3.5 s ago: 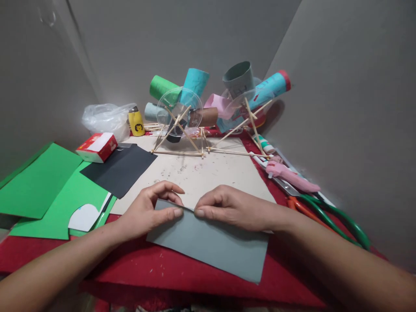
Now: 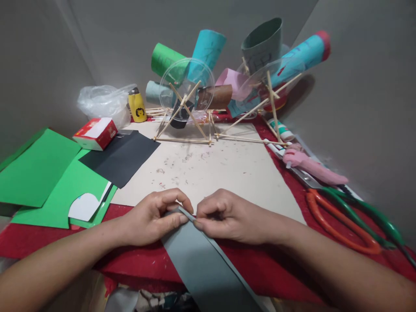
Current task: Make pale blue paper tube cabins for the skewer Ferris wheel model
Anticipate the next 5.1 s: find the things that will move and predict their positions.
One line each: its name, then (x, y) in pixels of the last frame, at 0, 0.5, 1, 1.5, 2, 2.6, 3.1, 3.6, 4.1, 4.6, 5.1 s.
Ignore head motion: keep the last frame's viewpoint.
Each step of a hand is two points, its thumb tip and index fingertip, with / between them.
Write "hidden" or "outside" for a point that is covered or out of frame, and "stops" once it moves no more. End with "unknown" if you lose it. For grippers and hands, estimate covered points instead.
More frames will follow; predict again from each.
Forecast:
pale blue paper sheet: (207, 264) (204, 265) (198, 265) (202, 258) (199, 249) (199, 229) (191, 210) (178, 226) (187, 218) (193, 222) (197, 206)
left hand: (190, 217)/(190, 217) (189, 208)/(185, 218) (190, 211)/(186, 220) (181, 200)/(178, 204) (171, 189)/(172, 190) (167, 187)/(161, 201) (164, 185)/(161, 194) (175, 203)/(172, 215) (174, 210)/(177, 196) (177, 199)/(182, 202) (187, 184)/(190, 187)
right hand: (195, 226)/(221, 231) (197, 224)/(220, 229) (188, 223)/(213, 229) (187, 221)/(217, 228) (188, 226)/(220, 227) (219, 172)/(201, 181) (209, 188)/(206, 189) (199, 202)/(194, 202) (203, 184)/(207, 192) (195, 201)/(190, 196) (203, 183)/(201, 187)

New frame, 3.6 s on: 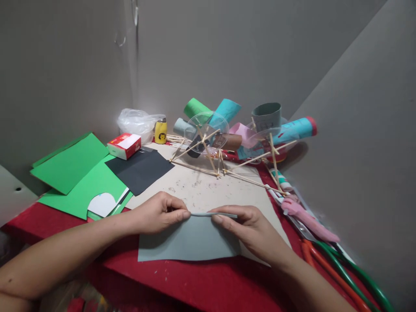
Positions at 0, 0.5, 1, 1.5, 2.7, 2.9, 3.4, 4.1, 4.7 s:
pale blue paper sheet: (190, 236) (198, 231) (199, 239) (203, 227) (202, 224) (201, 222) (198, 221) (203, 226) (207, 228)
left hand: (191, 214)/(184, 226) (189, 220)/(190, 211) (187, 214)/(191, 219) (197, 205)/(199, 208) unknown
right hand: (212, 218)/(205, 219) (217, 205)/(216, 214) (203, 220)/(199, 215) (211, 207)/(209, 210) (221, 220)/(206, 215) (223, 223)/(204, 207) (222, 224)/(203, 207) (223, 224)/(207, 211) (232, 220)/(228, 222)

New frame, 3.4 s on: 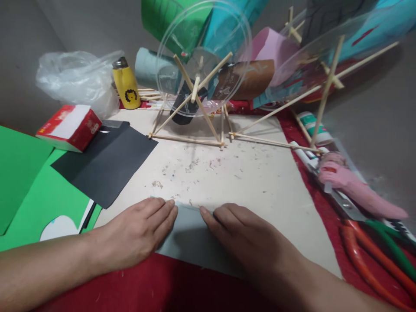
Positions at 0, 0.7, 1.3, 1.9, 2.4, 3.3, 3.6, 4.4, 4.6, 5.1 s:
pale blue paper sheet: (194, 237) (202, 241) (208, 244) outside hidden hidden hidden hidden hidden hidden
left hand: (162, 230)/(182, 219) (188, 235)/(200, 209) (181, 242)/(193, 211) outside/(187, 307) unknown
right hand: (229, 232)/(199, 211) (230, 229)/(206, 213) (244, 228)/(237, 224) outside unknown

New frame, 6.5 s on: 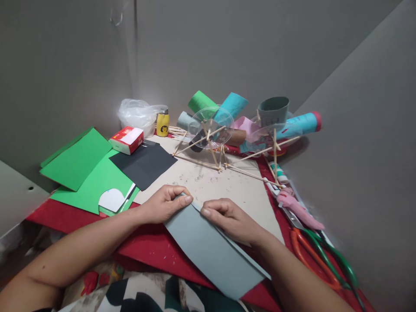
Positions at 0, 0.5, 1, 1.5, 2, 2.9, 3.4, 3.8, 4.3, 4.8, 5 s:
pale blue paper sheet: (212, 249) (208, 244) (203, 207) (197, 218) (197, 226) (194, 221) (194, 228) (194, 221) (192, 221) (192, 225) (192, 227)
left hand: (196, 198)/(189, 208) (196, 204)/(190, 205) (187, 182)/(190, 185) (197, 200)/(199, 198) (198, 203)/(199, 200) (197, 200)/(197, 200) (198, 204)/(202, 202) (196, 199)/(201, 199) (197, 201)/(198, 194) (198, 204)/(203, 199) (200, 206)/(204, 200)
right hand: (201, 209)/(219, 222) (201, 211)/(218, 224) (210, 189)/(217, 205) (212, 186)/(213, 206) (206, 191)/(216, 208) (202, 194)/(215, 212) (207, 188)/(210, 209) (212, 186)/(212, 212) (203, 196)/(211, 219) (213, 187)/(211, 215) (207, 190)/(212, 217)

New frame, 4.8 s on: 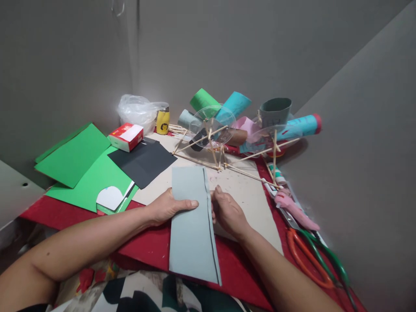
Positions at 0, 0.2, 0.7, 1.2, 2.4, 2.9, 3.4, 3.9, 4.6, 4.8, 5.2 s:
pale blue paper sheet: (192, 225) (192, 227) (193, 220) (191, 221) (185, 195) (188, 187) (189, 197) (192, 199) (194, 200) (198, 204) (198, 205)
left hand: (199, 204)/(203, 198) (201, 206)/(204, 200) (198, 201)/(200, 195) (196, 201)/(196, 196) (186, 186)/(185, 183) (187, 184)/(186, 183) (191, 203)/(188, 202) (188, 202)/(194, 186) (192, 197)/(189, 197) (192, 202)/(193, 196) (184, 206)/(189, 206)
right hand: (214, 187)/(211, 215) (208, 190)/(212, 217) (208, 188)/(211, 216) (201, 196)/(210, 217) (207, 211)/(197, 202) (206, 203)/(209, 213) (204, 201)/(210, 217) (207, 199)/(210, 211) (211, 199)/(205, 192) (214, 200)/(205, 197) (211, 201)/(206, 204)

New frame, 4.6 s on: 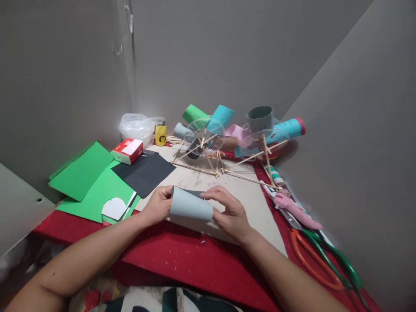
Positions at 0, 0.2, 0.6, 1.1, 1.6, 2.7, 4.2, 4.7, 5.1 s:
pale blue paper sheet: (191, 205) (195, 209) (196, 209) (182, 202) (180, 201) (186, 203) (198, 200) (182, 186) (187, 189)
left hand: (188, 202)/(186, 202) (189, 206)/(191, 201) (182, 211)/(187, 211) (179, 204)/(178, 202) (182, 198)/(180, 195) unknown
right hand: (207, 203)/(201, 197) (209, 203)/(201, 202) (208, 205)/(203, 208) (210, 199)/(211, 203) (204, 203)/(202, 210) (206, 202)/(201, 208) (200, 215)/(201, 215) (200, 199)/(198, 200) (195, 206)/(195, 210)

